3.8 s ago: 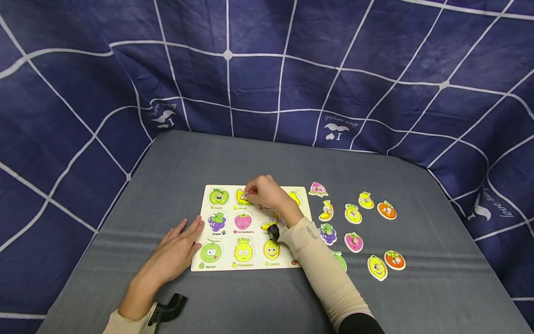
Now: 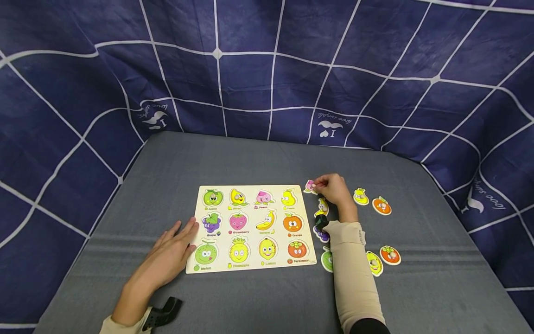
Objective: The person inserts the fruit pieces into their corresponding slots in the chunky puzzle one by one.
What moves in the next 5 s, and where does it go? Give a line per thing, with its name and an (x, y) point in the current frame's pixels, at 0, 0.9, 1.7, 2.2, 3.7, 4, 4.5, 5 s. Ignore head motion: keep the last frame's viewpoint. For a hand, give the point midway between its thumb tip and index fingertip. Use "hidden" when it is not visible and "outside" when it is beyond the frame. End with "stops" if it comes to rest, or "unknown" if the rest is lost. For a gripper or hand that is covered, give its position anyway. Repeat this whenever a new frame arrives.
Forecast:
pink peach puzzle piece: (311, 186) (310, 184) (296, 188) (286, 190) (262, 196) stops
right hand: (313, 187) (312, 184) (297, 188) (286, 191) (261, 198) stops

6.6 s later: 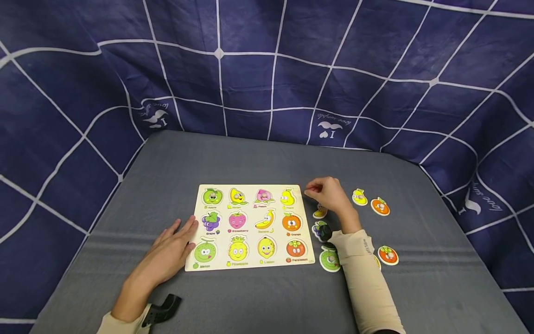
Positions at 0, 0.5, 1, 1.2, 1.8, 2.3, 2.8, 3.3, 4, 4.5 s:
yellow pear puzzle piece: (360, 198) (360, 198) (360, 198) (360, 198) (359, 197) (360, 196) (360, 196) (357, 195) (350, 193) (344, 192)
right hand: (304, 191) (325, 190) (351, 190) (358, 192) (363, 198) (363, 199) (362, 199) (361, 197) (352, 195) (347, 195)

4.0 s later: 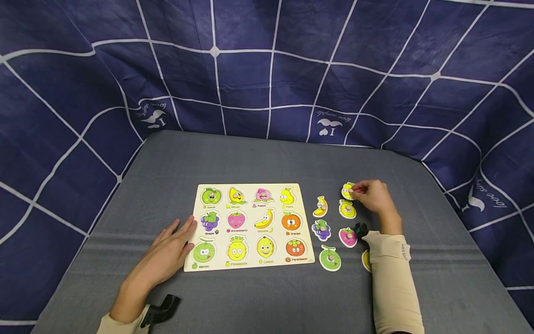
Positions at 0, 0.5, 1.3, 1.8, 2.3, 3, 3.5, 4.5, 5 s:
yellow pear puzzle piece: (350, 191) (344, 191) (329, 191) (322, 192) (310, 193) (295, 196) (287, 195) stops
right hand: (352, 194) (347, 193) (331, 194) (323, 195) (311, 195) (296, 197) (287, 198) stops

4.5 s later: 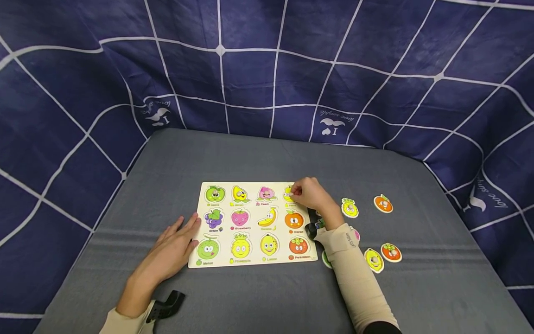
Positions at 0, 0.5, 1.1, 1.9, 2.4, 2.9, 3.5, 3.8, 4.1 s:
right hand: (289, 197) (290, 196) (301, 200) (309, 208) (315, 215) (320, 224) (322, 230) (325, 233) (325, 233)

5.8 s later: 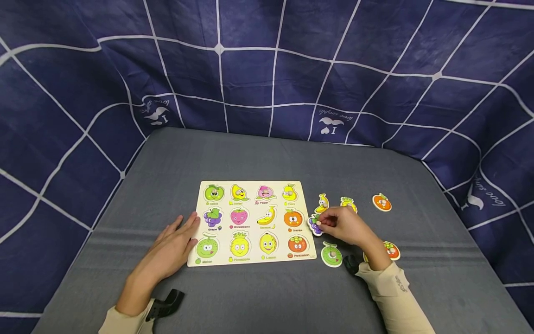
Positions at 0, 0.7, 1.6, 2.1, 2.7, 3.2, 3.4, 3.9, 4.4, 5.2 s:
purple grape puzzle piece: (316, 225) (299, 222) (280, 223) (269, 222) (257, 222) (246, 222) (242, 222) (235, 223) (226, 223) (216, 221)
right hand: (318, 229) (300, 227) (281, 226) (269, 225) (256, 224) (245, 224) (241, 224) (234, 224) (225, 224) (216, 223)

